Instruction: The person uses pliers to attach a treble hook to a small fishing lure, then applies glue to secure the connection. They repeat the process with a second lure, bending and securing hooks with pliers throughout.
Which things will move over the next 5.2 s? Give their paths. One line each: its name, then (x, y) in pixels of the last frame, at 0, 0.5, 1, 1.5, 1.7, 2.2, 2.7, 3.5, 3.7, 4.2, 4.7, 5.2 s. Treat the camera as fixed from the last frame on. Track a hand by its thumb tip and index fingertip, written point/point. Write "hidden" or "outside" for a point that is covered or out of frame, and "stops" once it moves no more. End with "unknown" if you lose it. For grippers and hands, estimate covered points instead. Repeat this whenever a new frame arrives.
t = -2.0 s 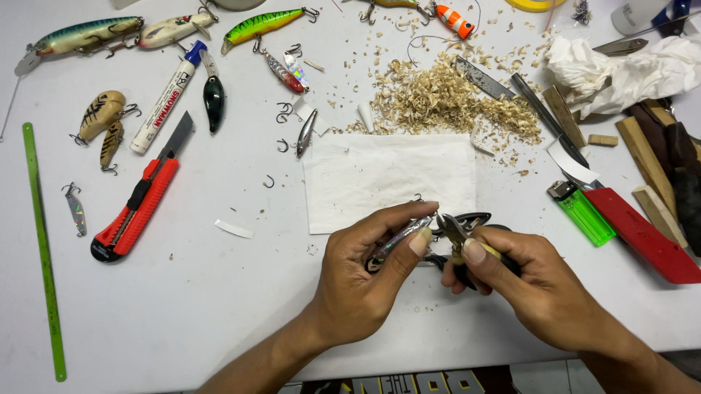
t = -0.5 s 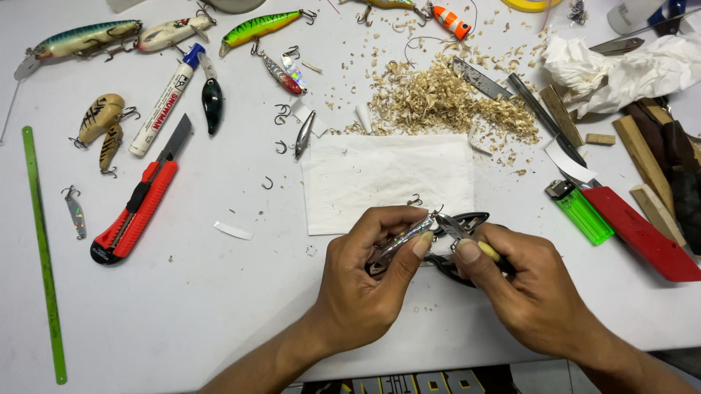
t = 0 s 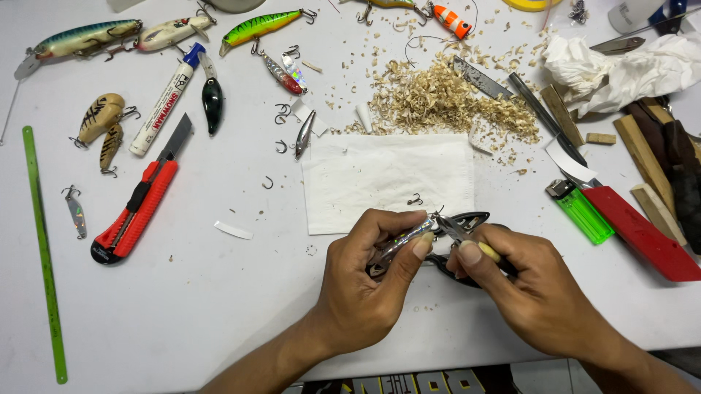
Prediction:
cutting pliers with yellow and black handles: (482, 248) (487, 249) (474, 251) (480, 251) (485, 251) (495, 253) (483, 256) (499, 257) (499, 258) (499, 259) (480, 259) (474, 258)
left hand: (424, 245)/(421, 224) (424, 250)/(426, 225) (422, 248)/(419, 219) (423, 248)/(418, 223) (425, 250)/(422, 224) (425, 254)/(432, 229) (423, 251)/(428, 223) (423, 259)/(436, 231) (424, 259)/(437, 230) (420, 262)/(434, 236) (416, 250)/(424, 221) (417, 246)/(424, 220)
right hand: (463, 250)/(456, 276) (470, 249)/(477, 292) (459, 249)/(481, 268) (461, 253)/(489, 279) (467, 253)/(465, 287) (478, 257)/(492, 291) (467, 257)/(500, 282) (482, 261)/(488, 298) (482, 264)/(491, 300) (480, 264)/(503, 296) (464, 259)/(499, 287) (458, 255)/(486, 283)

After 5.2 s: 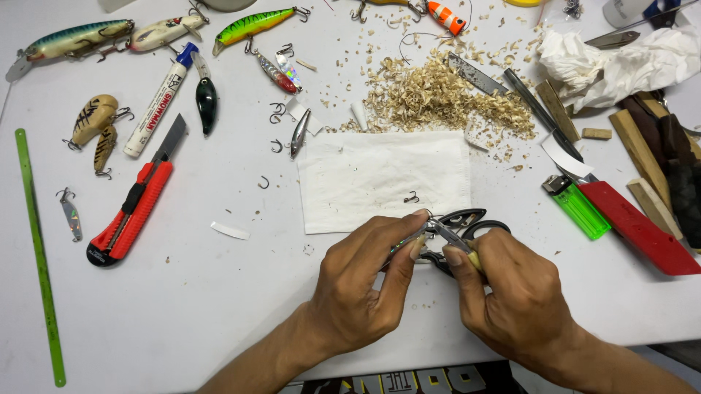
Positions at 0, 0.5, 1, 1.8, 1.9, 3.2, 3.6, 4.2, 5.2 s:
silver holographic fishing lure with hook: (405, 241) (403, 240) (398, 241) (398, 240) (397, 239) (388, 243) (411, 244) (412, 245) (395, 248)
cutting pliers with yellow and black handles: (471, 255) (486, 250) (479, 250) (484, 249) (483, 248) (512, 212) (481, 201) (506, 198) (509, 236)
left hand: (413, 244)/(419, 217) (415, 249)/(430, 216) (410, 249)/(422, 217) (408, 249)/(425, 219) (408, 249)/(424, 216) (403, 246)/(414, 225) (402, 249)/(406, 238) (398, 243)/(412, 240) (420, 248)/(409, 237)
right hand: (455, 252)/(483, 279) (467, 251)/(470, 290) (462, 253)/(502, 281) (464, 252)/(475, 285) (464, 251)/(475, 284) (484, 234)/(473, 228) (441, 252)/(508, 252) (451, 239)/(526, 245) (496, 251)/(517, 242)

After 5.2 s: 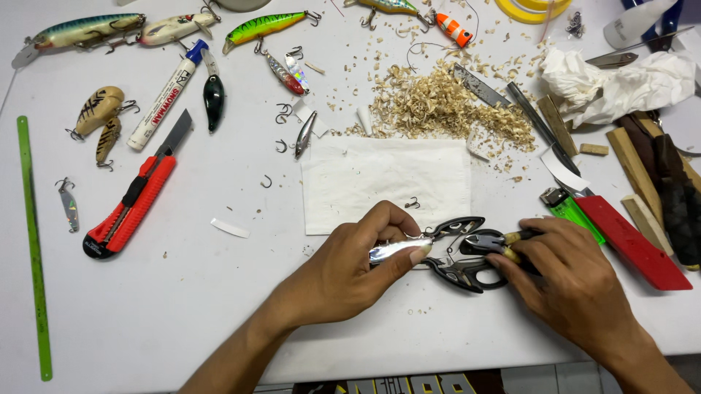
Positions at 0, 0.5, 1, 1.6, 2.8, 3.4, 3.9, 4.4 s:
silver holographic fishing lure with hook: (396, 251) (405, 250) (406, 253) (403, 251) (412, 271) (400, 262) (391, 258) (393, 236)
cutting pliers with yellow and black handles: (507, 244) (532, 234) stops
left hand: (421, 251)/(410, 241) (418, 258)/(417, 249) (414, 261)/(414, 250) (414, 258)/(412, 248) (421, 279)/(426, 269) (421, 271)/(426, 252) (420, 263)/(418, 256) (412, 237)/(416, 225)
right hand: (493, 259)/(514, 251) (445, 255)/(438, 228) (436, 265)/(433, 233) (441, 258)/(434, 232) (445, 274)/(441, 268) (434, 274)/(440, 252) (444, 262)/(448, 252) (543, 154)/(558, 127)

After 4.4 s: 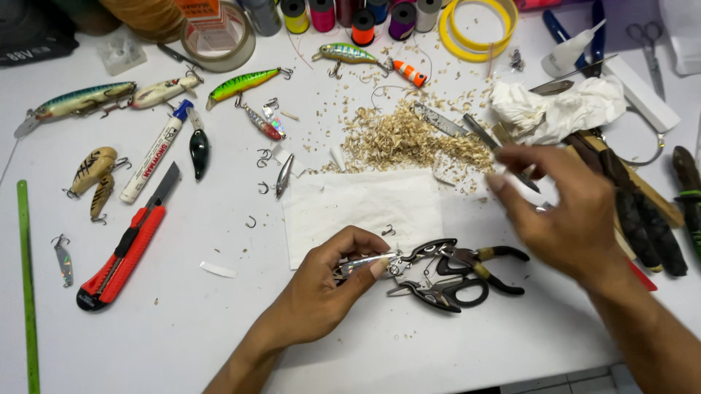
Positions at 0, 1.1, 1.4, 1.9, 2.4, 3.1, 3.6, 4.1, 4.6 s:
silver holographic fishing lure with hook: (365, 264) (382, 257) (383, 273) (380, 259) (373, 264) (377, 295) (370, 301) (403, 329) (412, 324)
small white glue bottle: (567, 55) (471, 196) (455, 225) (444, 244) (442, 262) (456, 292) (474, 289) (458, 258) (465, 254)
left hand: (381, 263)/(386, 252) (390, 258)/(375, 224) (388, 261)/(380, 223) (391, 265)/(384, 224) (389, 271)/(376, 239) (392, 300)/(375, 270) (391, 307)/(374, 271) (414, 341)/(419, 263) (419, 340)/(421, 260)
right hand: (491, 178)/(500, 154) (461, 202)/(452, 204) (447, 233)/(438, 229) (431, 256)/(431, 248) (431, 282)/(430, 250) (446, 309)/(442, 276) (465, 309)/(458, 270) (436, 271)/(444, 274) (437, 274)/(450, 264)

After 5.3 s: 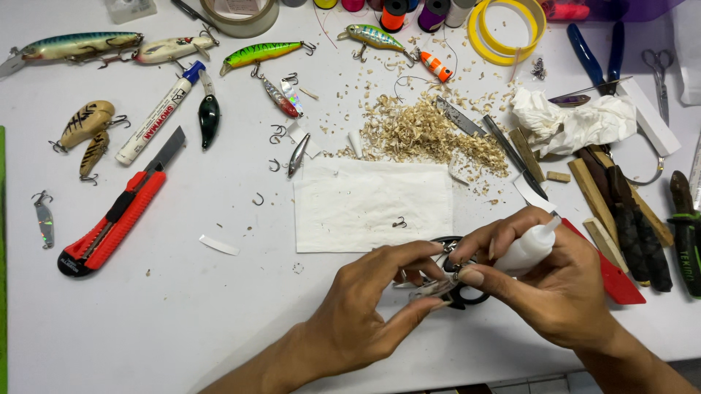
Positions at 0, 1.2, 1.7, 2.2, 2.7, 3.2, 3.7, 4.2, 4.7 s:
silver holographic fishing lure with hook: (436, 288) (379, 262) (369, 263) (371, 265) (373, 266) (374, 271) (379, 276) (397, 279) (397, 273)
small white glue bottle: (526, 250) (482, 249) (464, 270) (464, 273) (465, 279) (473, 278) (466, 265) (463, 282) (462, 278)
left hand: (443, 300)/(436, 248) (378, 261)/(372, 221) (360, 249)/(354, 212) (357, 245)/(352, 209) (355, 250)/(354, 212) (355, 251)/(355, 213) (364, 255)/(366, 218) (371, 260)/(375, 225) (371, 258)/(370, 223)
right hand: (470, 274)/(497, 255) (463, 260)/(457, 249) (450, 291)/(439, 257) (445, 289)/(441, 258) (442, 295)/(435, 259) (448, 293)/(443, 260) (439, 275)/(439, 264) (412, 291)/(441, 280) (402, 292)/(440, 275)

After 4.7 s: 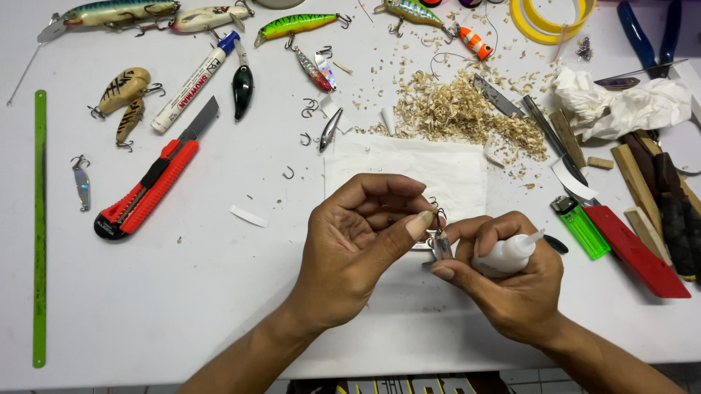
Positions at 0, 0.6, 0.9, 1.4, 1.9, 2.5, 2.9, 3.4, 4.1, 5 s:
silver holographic fishing lure with hook: (440, 246) (434, 241) (428, 232) (424, 228) (421, 212) (420, 210) (421, 210) (422, 211) (414, 212) (413, 215)
small white glue bottle: (506, 256) (506, 249) (497, 245) (511, 244) (488, 225) (486, 223) (485, 224) (488, 230) (481, 226) (477, 235)
left hand: (421, 225)/(418, 191) (417, 220)/(414, 190) (421, 217)/(418, 187) (420, 213)/(415, 188) (420, 204)/(415, 183) (418, 203)/(418, 185) (418, 207)/(420, 188) (419, 208)/(421, 191) (409, 196)/(409, 180) (410, 197)/(408, 182)
right hand: (440, 269)/(482, 252) (446, 263)/(486, 245) (438, 251)/(477, 240) (453, 246)/(486, 238) (428, 230)/(465, 219) (431, 213)/(462, 213) (430, 215)/(463, 215) (432, 215)/(464, 228) (466, 232)/(462, 222) (459, 248)/(462, 222)

